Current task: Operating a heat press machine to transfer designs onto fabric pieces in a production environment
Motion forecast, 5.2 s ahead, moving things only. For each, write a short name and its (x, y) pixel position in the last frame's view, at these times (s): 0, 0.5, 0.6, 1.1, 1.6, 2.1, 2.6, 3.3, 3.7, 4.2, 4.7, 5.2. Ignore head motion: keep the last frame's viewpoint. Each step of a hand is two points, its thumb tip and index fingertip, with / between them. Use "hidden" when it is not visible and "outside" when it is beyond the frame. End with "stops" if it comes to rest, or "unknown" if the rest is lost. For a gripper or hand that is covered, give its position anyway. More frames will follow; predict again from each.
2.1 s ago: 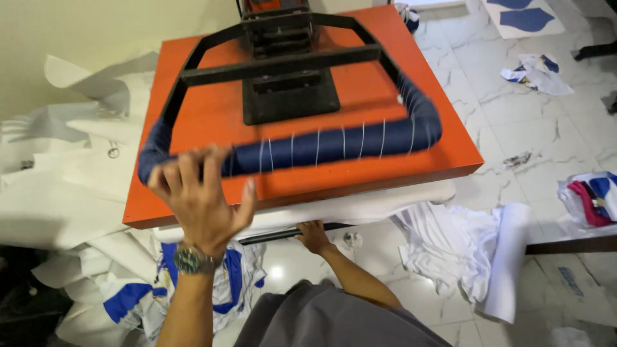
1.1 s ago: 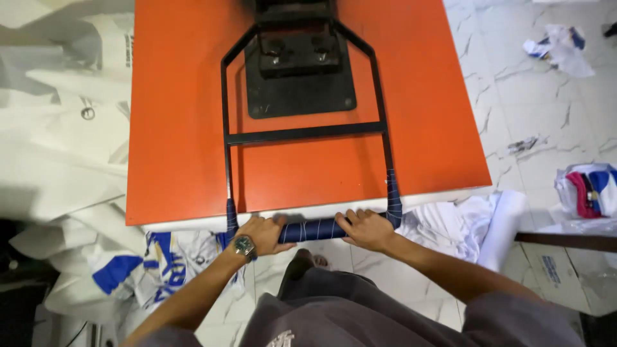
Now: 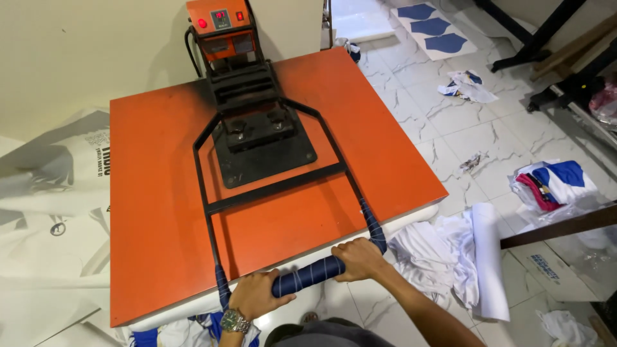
left hand: (297, 294)/(282, 274) (270, 279)/(257, 277) (267, 278)/(256, 278) stops

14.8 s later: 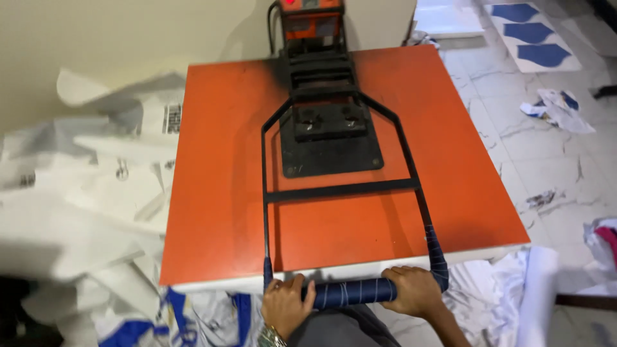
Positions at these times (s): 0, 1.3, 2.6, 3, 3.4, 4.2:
left hand: (313, 281)/(303, 279) (336, 311)/(307, 294) (336, 312)/(308, 292) (334, 310)/(307, 293) (344, 311)/(311, 294) (348, 306)/(322, 289)
right hand: (381, 302)/(386, 279) (381, 305)/(392, 283) (375, 304)/(390, 285) (370, 305)/(387, 287) (371, 304)/(392, 285) (389, 312)/(409, 282)

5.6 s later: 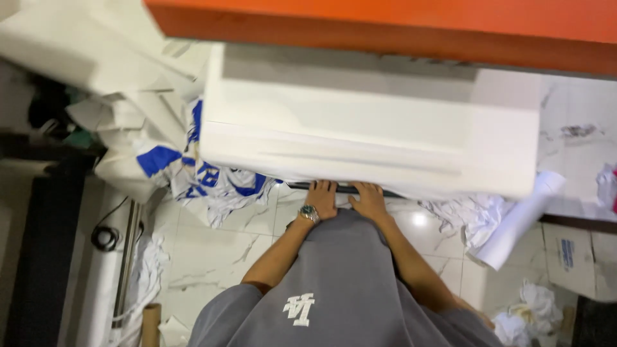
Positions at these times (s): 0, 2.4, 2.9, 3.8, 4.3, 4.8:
white padded sliding press tray: (366, 125) (351, 179) stops
transfer paper with faded jersey design: (342, 106) outside (111, 70) stops
long white fabric with blue jersey prints: (386, 140) (386, 140) (320, 158) (253, 142) (237, 139) (207, 134)
left hand: (335, 208)/(337, 181) (28, 60)/outside (185, 209)/(196, 209) (129, 215)/(131, 214) (161, 210)/(171, 209) (175, 205)/(177, 208)
right hand: (349, 198)/(349, 184) (262, 316)/(264, 309) (213, 211)/(212, 213) (168, 30)/(168, 28) (215, 43)/(215, 40) (197, 47)/(202, 39)

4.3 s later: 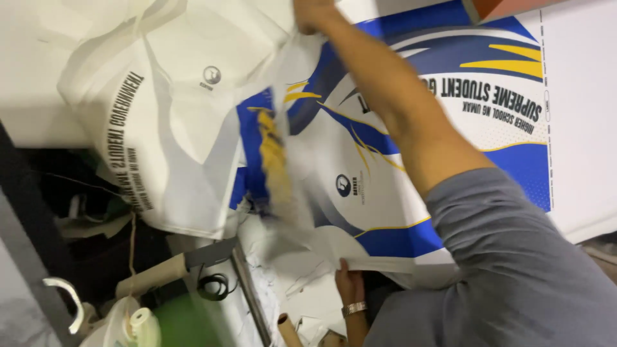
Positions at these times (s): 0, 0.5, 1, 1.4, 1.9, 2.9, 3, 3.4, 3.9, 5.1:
long white fabric with blue jersey prints: (405, 145) (356, 153) (366, 158) (357, 164) (367, 157) (589, 121) (556, 109) (542, 102) (575, 95) outside
left hand: (339, 260)/(341, 252) (341, 245)/(345, 248) (324, 256)/(328, 248) (305, 258)/(308, 251) (344, 240)/(329, 231) (498, 240)/(496, 230) (547, 225)/(552, 213) (600, 197)/(598, 193) (597, 192)/(589, 191) (502, 240)/(491, 240)
right hand: (303, 25)/(300, 19) (296, 41)/(292, 25) (280, 48)/(270, 44) (252, 46)/(247, 52) (338, 72)/(333, 49) outside outside outside outside outside

